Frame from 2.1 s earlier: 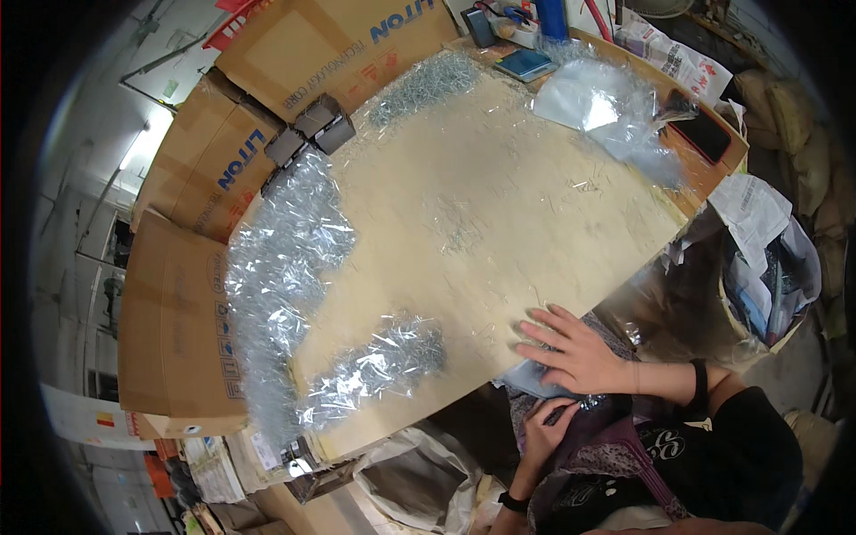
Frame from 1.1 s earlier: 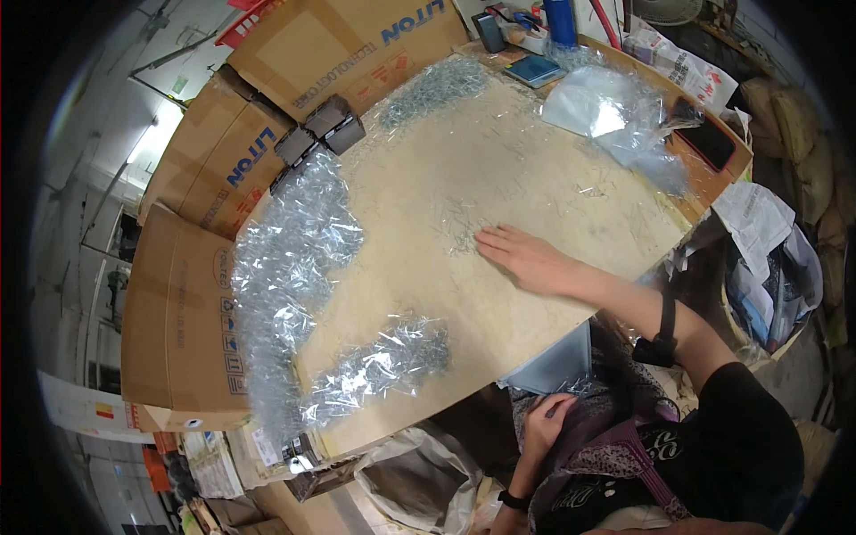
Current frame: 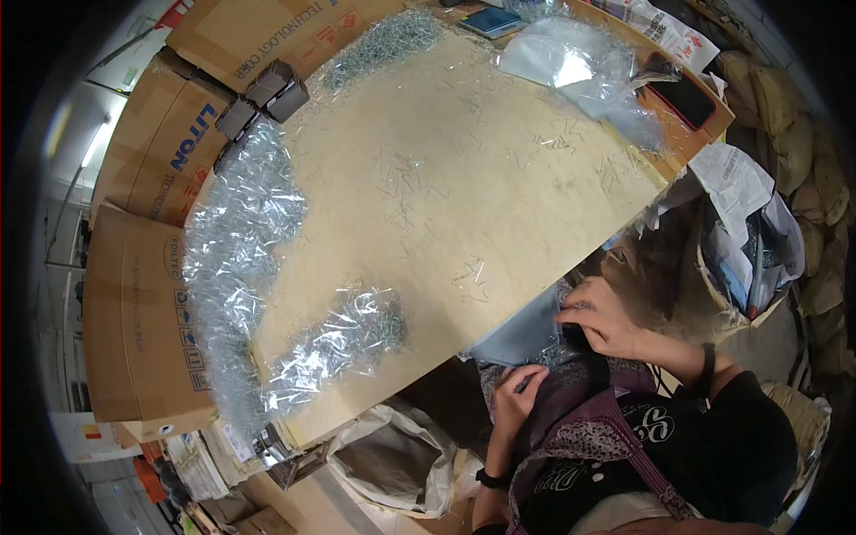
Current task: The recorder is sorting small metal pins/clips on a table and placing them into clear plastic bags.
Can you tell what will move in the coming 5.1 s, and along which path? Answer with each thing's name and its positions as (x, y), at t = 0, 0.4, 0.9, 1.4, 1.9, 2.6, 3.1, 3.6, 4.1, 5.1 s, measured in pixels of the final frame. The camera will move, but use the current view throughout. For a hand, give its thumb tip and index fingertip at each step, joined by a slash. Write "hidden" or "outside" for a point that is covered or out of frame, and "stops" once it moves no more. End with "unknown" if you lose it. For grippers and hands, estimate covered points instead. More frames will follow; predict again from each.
small clear plastic bag of pins: (554, 358) (551, 361) (547, 364) (535, 367) (474, 318) (456, 313) (389, 320) (382, 319) (398, 320) (398, 320)
left hand: (539, 374)/(539, 368) (539, 374)/(538, 369) (541, 375)/(541, 369) (543, 384)/(517, 340) (491, 320)/(465, 293) (471, 315)/(431, 290) (417, 318)/(363, 324) (408, 318)/(383, 315) (429, 340)/(405, 336) (456, 280)/(433, 265)
right hand: (577, 326)/(557, 323) (566, 363)/(559, 352) (559, 377)/(541, 361) (555, 365)/(540, 356) (503, 309)/(486, 287) (472, 225)/(454, 196) (422, 115)/(426, 89) (516, 170)/(504, 160) (615, 135)/(616, 129) (406, 148)/(411, 135)

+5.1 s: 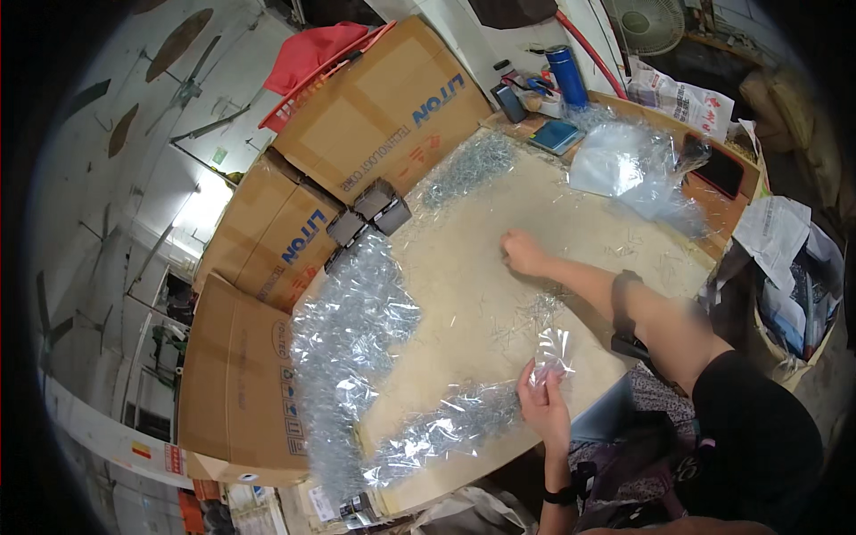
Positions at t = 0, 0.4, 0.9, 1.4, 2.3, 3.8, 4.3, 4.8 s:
small clear plastic bag of pins: (551, 356) (535, 340) (569, 363) (610, 435) (624, 446) (630, 441) stops
left hand: (549, 373)/(530, 362) (539, 378)/(525, 369) (580, 390)/(570, 377) (595, 434)/(594, 428) (611, 443)/(607, 439) (620, 446)/(619, 439) (617, 443)/(616, 438) (616, 441)/(614, 436)
right hand: (501, 262)/(504, 250) (571, 290)/(565, 284) (612, 356)/(599, 327) (615, 429)/(614, 423) (624, 434)/(624, 427) (572, 323)/(570, 310) (601, 239)/(603, 217) (588, 252)/(583, 222)

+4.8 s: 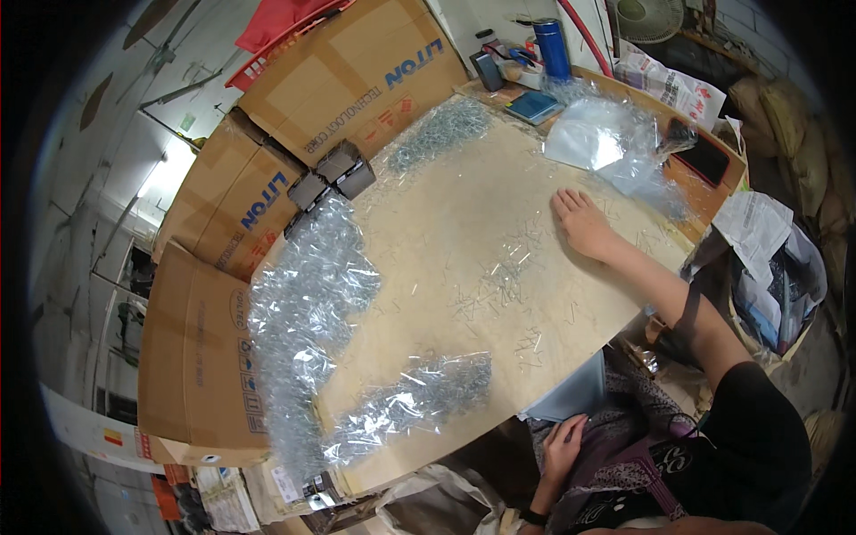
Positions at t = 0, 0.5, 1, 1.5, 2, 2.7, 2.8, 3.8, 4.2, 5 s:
small clear plastic bag of pins: (598, 416) (596, 417) (595, 418) (601, 434) (603, 427) (604, 419) (604, 420) (598, 419) (599, 428) (534, 363)
right hand: (560, 225)/(556, 194) (452, 311)/(439, 270) (556, 307)/(520, 305) (549, 428)/(531, 377) (569, 422)/(545, 405) (574, 374)/(545, 377) (582, 379)/(555, 384) (603, 418)/(599, 405) (608, 433)/(594, 427) (559, 360)/(541, 339)

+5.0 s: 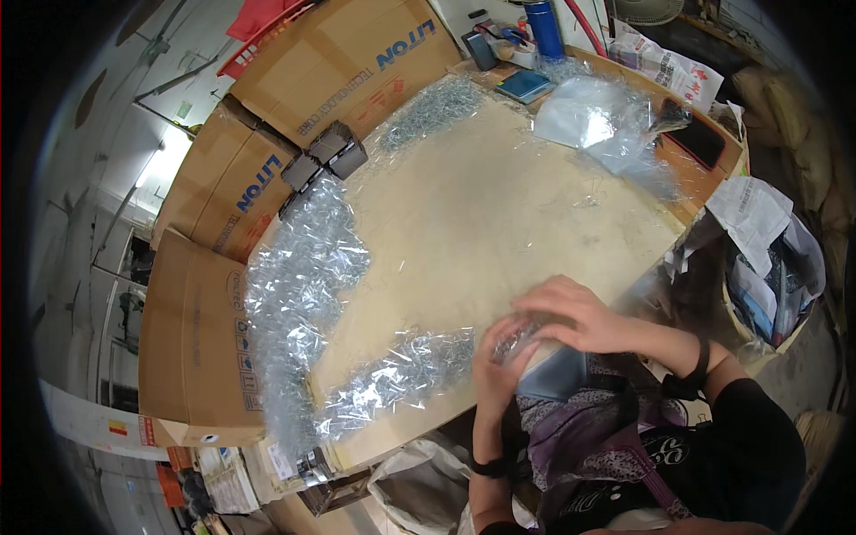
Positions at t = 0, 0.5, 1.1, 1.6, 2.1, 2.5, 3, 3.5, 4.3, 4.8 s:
small clear plastic bag of pins: (515, 341) (499, 343) (509, 355) (549, 386) (582, 404) (577, 401) (585, 405) (586, 403) (589, 407) (585, 410)
left hand: (538, 348)/(514, 317) (509, 345)/(479, 321) (509, 365)/(485, 357) (542, 401)/(535, 391) (571, 419)/(564, 418) (565, 411)/(564, 409) (572, 416)/(571, 412) stops
right hand: (540, 338)/(520, 316) (529, 312)/(515, 304) (656, 397)/(617, 437) (591, 402)/(566, 401) (594, 403)/(599, 394) (584, 402)/(590, 385) (605, 287)/(598, 264) (576, 273)/(600, 221) (559, 379)/(526, 361) (582, 398)/(551, 401)

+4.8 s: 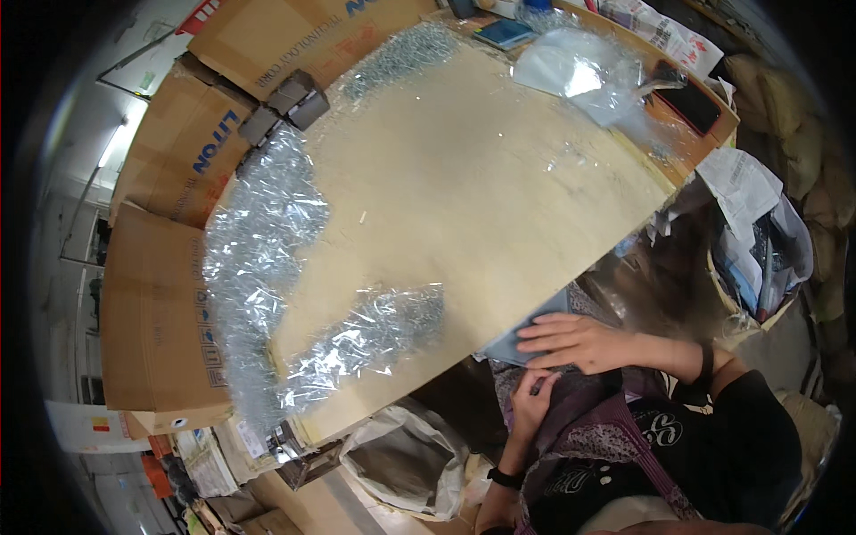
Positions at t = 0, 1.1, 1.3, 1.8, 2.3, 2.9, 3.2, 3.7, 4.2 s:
small clear plastic bag of pins: (564, 373) (505, 333) (446, 312) (423, 314) (449, 308) (420, 312) (401, 313) hidden hidden
small batch of filled clear pin bags: (362, 342) (362, 342) (362, 342) (362, 342) (362, 342) (350, 350) (344, 358) (360, 354) (361, 352)
left hand: (555, 376)/(550, 376) (513, 335)/(501, 323) (457, 315)/(437, 311) (431, 320)/(405, 316) (457, 320)/(429, 312) (443, 338)/(392, 343) (422, 326)/(364, 331) (299, 392)/(292, 415) (307, 386)/(303, 401)
right hand: (564, 361)/(532, 364) (548, 298)/(540, 284) (534, 206)/(524, 191) (492, 81)/(488, 56) (432, 69)/(413, 54) (449, 308)/(389, 285) (436, 320)/(374, 288) (427, 332)/(363, 289) (423, 339)/(354, 298)

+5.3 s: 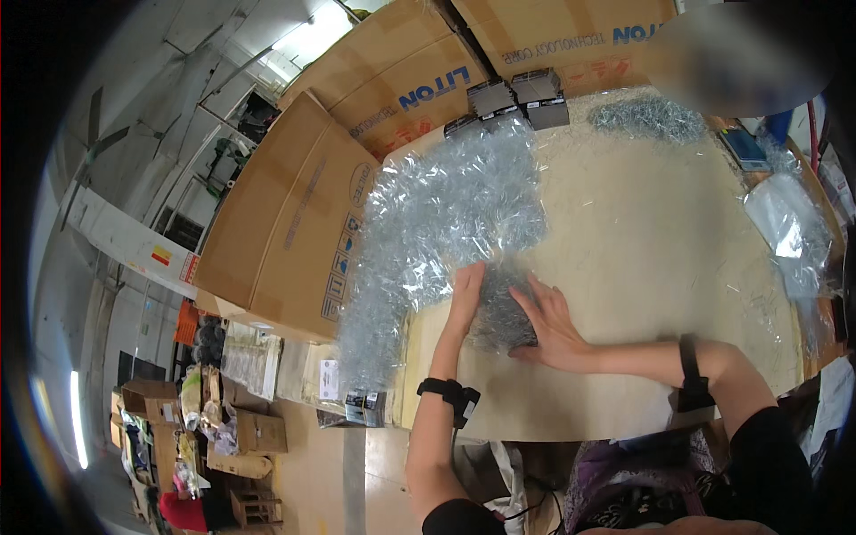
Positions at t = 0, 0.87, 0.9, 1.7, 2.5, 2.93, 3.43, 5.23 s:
small batch of filled clear pin bags: (503, 308) (482, 285) (482, 284) (484, 299) (479, 309) (482, 315) (490, 318) (490, 318)
heap of loose metal pins: (647, 119) (647, 119) (647, 119) (647, 119) (647, 119) (641, 131) (643, 171) (701, 176)
left hand: (479, 265)/(479, 265) (512, 321)/(441, 294) (514, 318)/(441, 292) (504, 322)/(439, 293) (504, 329)/(443, 296) (500, 322)/(445, 297) (656, 272)/(652, 222) (664, 213)/(655, 195)
right hand: (515, 355)/(514, 289) (497, 299)/(512, 250) (500, 292)/(515, 246) (560, 237)/(558, 228) (631, 147)/(633, 124) (661, 181)/(654, 159) (688, 209)/(681, 169) unknown

